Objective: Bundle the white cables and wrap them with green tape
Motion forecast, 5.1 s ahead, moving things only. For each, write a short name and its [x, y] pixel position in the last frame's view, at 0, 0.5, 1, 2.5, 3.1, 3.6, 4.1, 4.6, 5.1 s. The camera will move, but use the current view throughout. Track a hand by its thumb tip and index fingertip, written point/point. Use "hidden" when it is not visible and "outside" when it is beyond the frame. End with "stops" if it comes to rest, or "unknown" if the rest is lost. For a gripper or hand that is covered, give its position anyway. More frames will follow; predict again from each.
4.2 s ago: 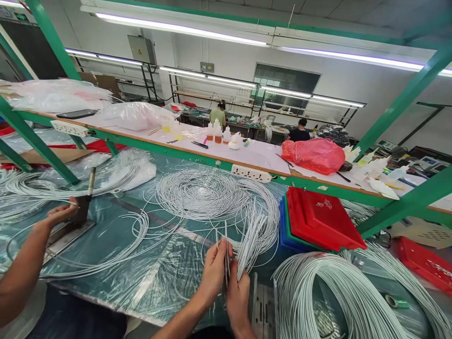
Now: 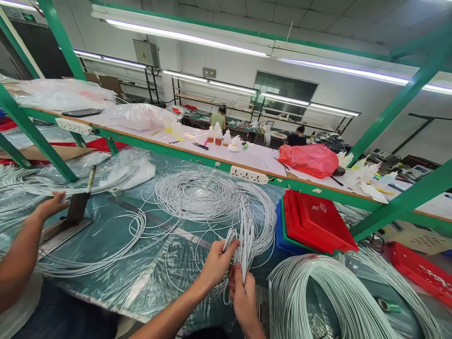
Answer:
left hand: [241, 238]/[229, 259] [242, 240]/[239, 256] [239, 240]/[238, 252] [240, 237]/[239, 250] [241, 243]/[228, 260] [235, 239]/[228, 257] [224, 234]/[222, 249] [235, 238]/[231, 246] [239, 243]/[232, 250]

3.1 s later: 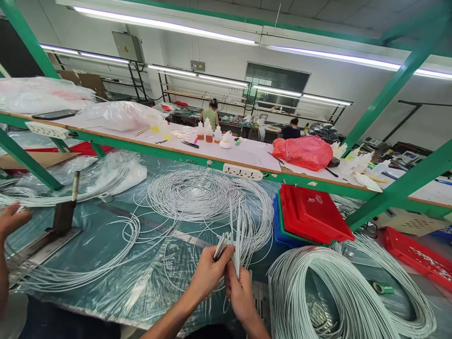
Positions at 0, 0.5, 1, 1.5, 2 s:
left hand: [236, 246]/[224, 265] [230, 243]/[223, 261] [218, 238]/[218, 253] [230, 242]/[226, 249] [234, 246]/[228, 253]
right hand: [228, 263]/[228, 279] [226, 263]/[226, 281] [229, 257]/[218, 267] [236, 259]/[227, 279] [235, 259]/[227, 278]

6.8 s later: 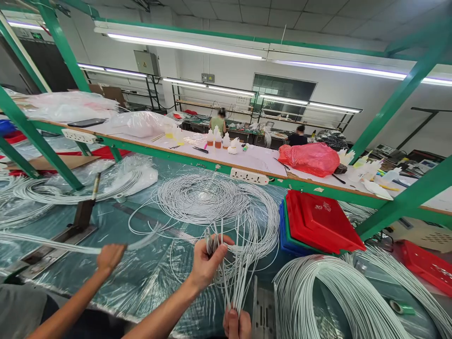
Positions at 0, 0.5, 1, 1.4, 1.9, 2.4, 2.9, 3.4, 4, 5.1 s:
bunch of white cables: [234, 278] [235, 273] [245, 263] [244, 258] [233, 267] [230, 271] [241, 266] [242, 255] [241, 254] [235, 257]
left hand: [225, 243]/[232, 246] [224, 223]/[221, 246] [220, 217]/[214, 234] [244, 248]/[239, 258] [228, 221]/[227, 232] [221, 214]/[222, 227] [223, 215]/[212, 234] [240, 247]/[234, 258] [240, 250]/[232, 264] [231, 234]/[229, 246]

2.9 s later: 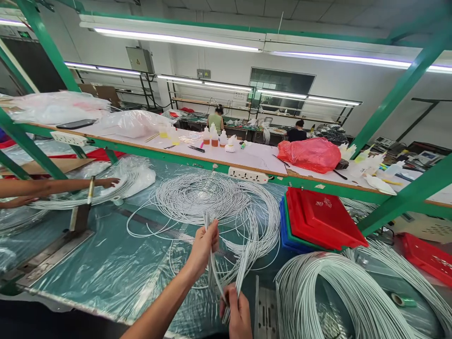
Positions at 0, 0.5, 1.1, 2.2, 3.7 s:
bunch of white cables: [241, 269] [242, 258] [241, 257] [234, 261] [221, 265]
left hand: [220, 218]/[210, 238] [239, 250]/[233, 262] [240, 253]/[231, 267] [229, 237]/[228, 249] [229, 248]/[232, 259]
right hand: [231, 286]/[220, 301] [237, 276]/[232, 291] [235, 272]/[230, 288] [230, 274]/[223, 293] [224, 274]/[217, 295]

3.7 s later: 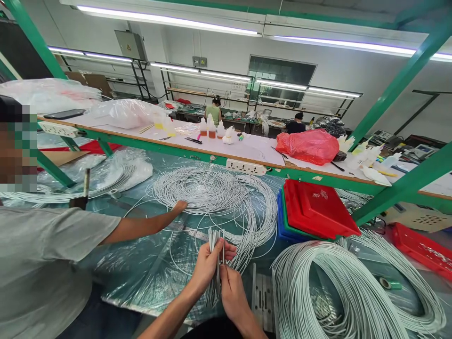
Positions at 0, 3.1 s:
bunch of white cables: [219, 254] [184, 316]
left hand: [227, 238]/[230, 249] [201, 309]/outside
right hand: [222, 263]/[215, 282] [211, 292]/[196, 295]

